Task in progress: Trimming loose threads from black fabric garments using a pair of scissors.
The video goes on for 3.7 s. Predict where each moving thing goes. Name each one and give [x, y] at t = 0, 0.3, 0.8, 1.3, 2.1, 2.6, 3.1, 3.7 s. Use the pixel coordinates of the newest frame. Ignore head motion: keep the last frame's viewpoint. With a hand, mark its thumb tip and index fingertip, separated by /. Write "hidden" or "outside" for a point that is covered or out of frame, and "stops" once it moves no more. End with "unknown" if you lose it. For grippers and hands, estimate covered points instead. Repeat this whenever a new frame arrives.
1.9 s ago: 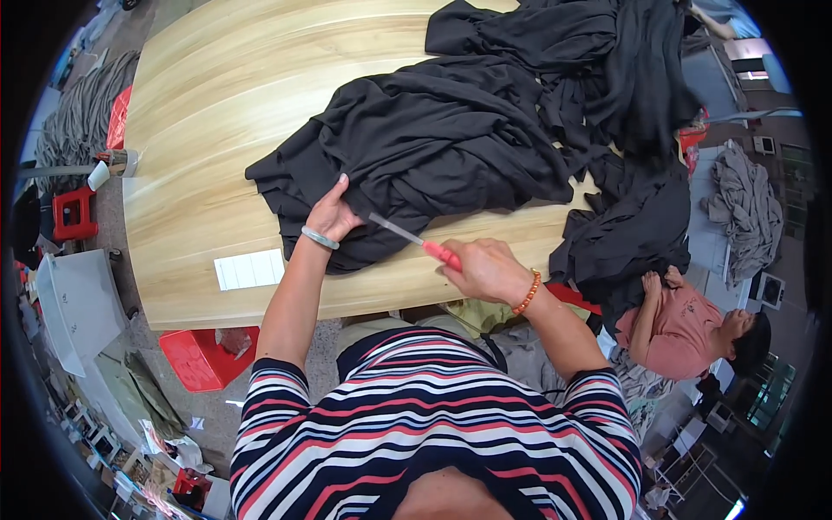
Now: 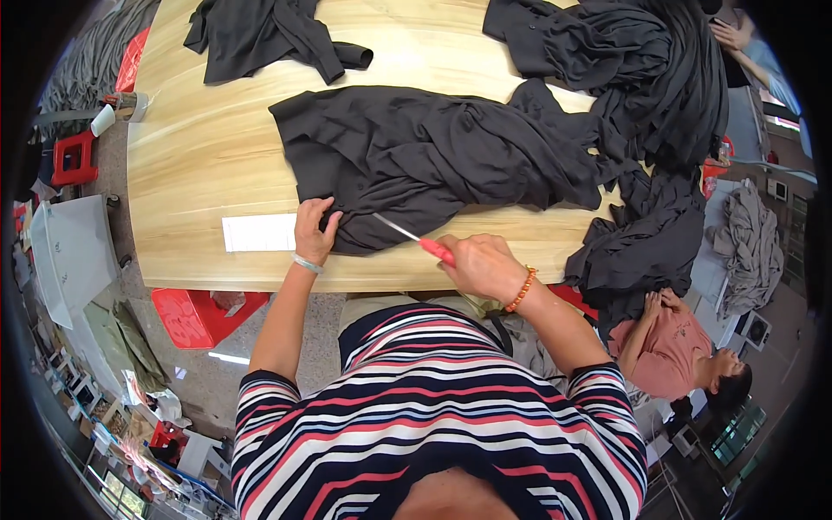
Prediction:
red-handled scissors: [420, 240] [410, 241] [411, 205] [430, 219] [435, 230] [434, 219] [493, 49] [502, 124]
black garment: [429, 149] [428, 146] [439, 149] [434, 146] [433, 142] [454, 148] outside outside
black garment: [370, 237] [370, 237] [370, 237] [370, 237] [370, 237] [370, 237] [370, 237] [421, 160]
left hand: [337, 213]/[331, 197] [333, 205]/[330, 198] [364, 165]/[357, 137] [367, 160]/[351, 129] [349, 152]/[349, 152] [370, 130]/[367, 107] unknown
right hand: [443, 264]/[447, 253] [434, 262]/[430, 239] [431, 232]/[440, 219] [448, 241]/[455, 229] [458, 256]/[456, 234] [452, 244]/[450, 217] [496, 93]/[507, 51] [505, 160]/[506, 133]

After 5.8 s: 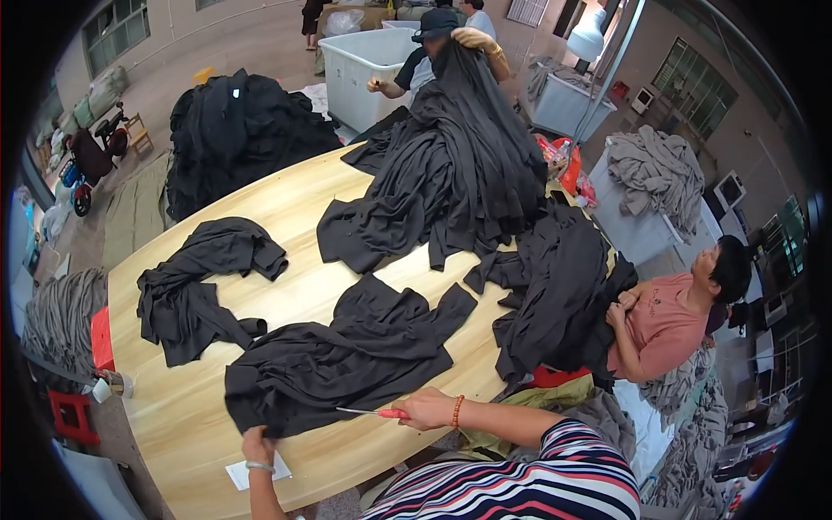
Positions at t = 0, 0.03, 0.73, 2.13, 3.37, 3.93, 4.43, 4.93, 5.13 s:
red-handled scissors: [378, 412] [380, 413] [390, 421] [343, 399] [358, 385] [418, 348] [426, 338] [480, 328] [489, 322]
black garment: [348, 357] [351, 358] [346, 359] [346, 364] [354, 360] [281, 334] [201, 312] stops
bunch of black buttoned garments: [403, 195] [403, 195] [403, 195] [403, 195] [403, 195] [403, 195] [403, 195] [419, 198] [429, 201]
left hand: [265, 441]/[261, 432] [273, 440]/[272, 431] [334, 441]/[335, 451] [268, 400]/[259, 398] [304, 421]/[263, 382] [187, 316]/[190, 290] [284, 297]/[263, 253] [371, 253]/[356, 205] [367, 261]/[364, 228]
right hand: [401, 425]/[398, 413] [402, 425]/[398, 413] [415, 434]/[411, 423] [360, 409]/[353, 396] [375, 401]/[375, 389] [421, 366]/[422, 351] [433, 354]/[435, 342] [487, 340]/[486, 329] [494, 334]/[492, 324]

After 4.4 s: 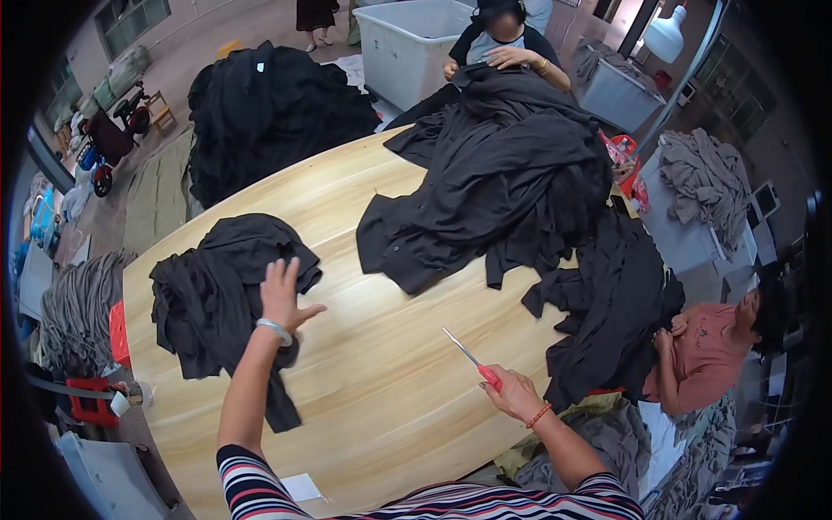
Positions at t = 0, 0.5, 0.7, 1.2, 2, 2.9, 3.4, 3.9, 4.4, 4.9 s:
red-handled scissors: [478, 365] [536, 354] [546, 349] [510, 369] [433, 364] [479, 406] [457, 428] [444, 439] [417, 454] [419, 457]
bunch of black buttoned garments: [468, 195] [478, 192] [488, 196] [463, 284] [422, 388] [446, 372] [443, 367] [434, 375] stops
left hand: [318, 309]/[293, 258] [420, 255]/[404, 198] [414, 263]/[413, 225] [394, 375]/[403, 345] [353, 452]/[368, 435] [428, 423]/[424, 389] [425, 424]/[425, 392] [383, 416]/[376, 400] [359, 415]/[357, 404] [356, 424]/[352, 412]
right hand: [484, 384]/[487, 369] [542, 370]/[541, 355] [549, 363]/[548, 350] [515, 386]/[517, 370] [446, 382]/[446, 365] [493, 425]/[488, 401] [477, 443]/[477, 427] [463, 455]/[462, 440] [439, 467]/[441, 454] [439, 467]/[442, 458]

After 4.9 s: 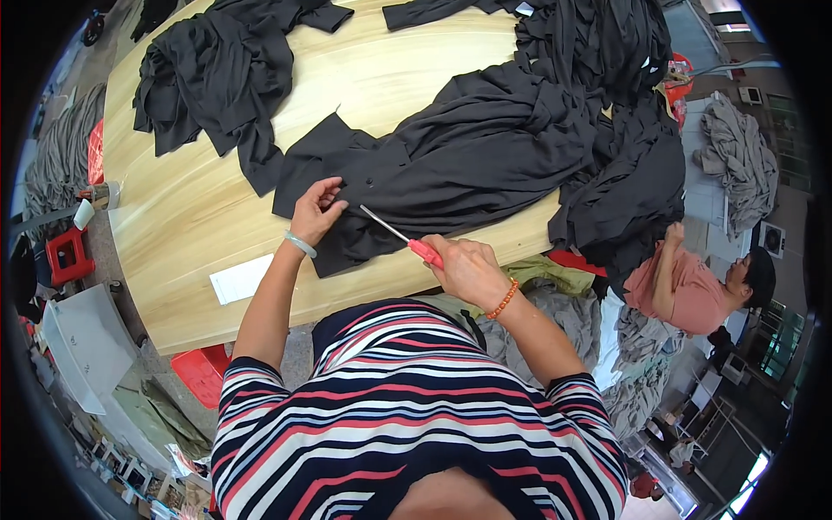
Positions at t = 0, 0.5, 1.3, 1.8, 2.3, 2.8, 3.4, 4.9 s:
red-handled scissors: [410, 242] [395, 244] [477, 271] [494, 255] [479, 240] [449, 216] [431, 212] [453, 243]
bunch of black buttoned garments: [439, 159] [438, 162] [453, 169] [447, 170] [448, 158] [444, 156] [457, 156] [425, 161]
left hand: [341, 198]/[339, 184] [341, 197]/[340, 198] [399, 199]/[397, 162] [308, 194]/[307, 188] [414, 181]/[404, 184] [388, 179]/[386, 187] [392, 183]/[388, 191] [398, 238]/[403, 208]
right hand: [430, 260]/[435, 249] [418, 268]/[421, 252] [498, 293]/[503, 284] [509, 278]/[509, 260] [490, 263]/[490, 243] [467, 243]/[471, 231] [452, 238]/[459, 226] [473, 262]/[474, 248]

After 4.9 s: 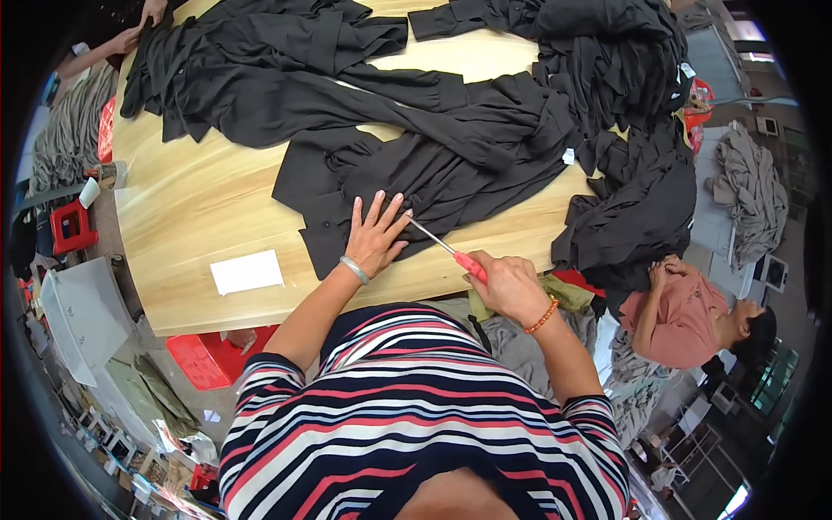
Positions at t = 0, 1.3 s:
red-handled scissors: [455, 255] [431, 138]
bunch of black buttoned garments: [435, 169] [441, 151]
left hand: [402, 242]/[409, 213] [356, 206]/[361, 187]
right hand: [473, 276]/[475, 262] [449, 161]/[447, 151]

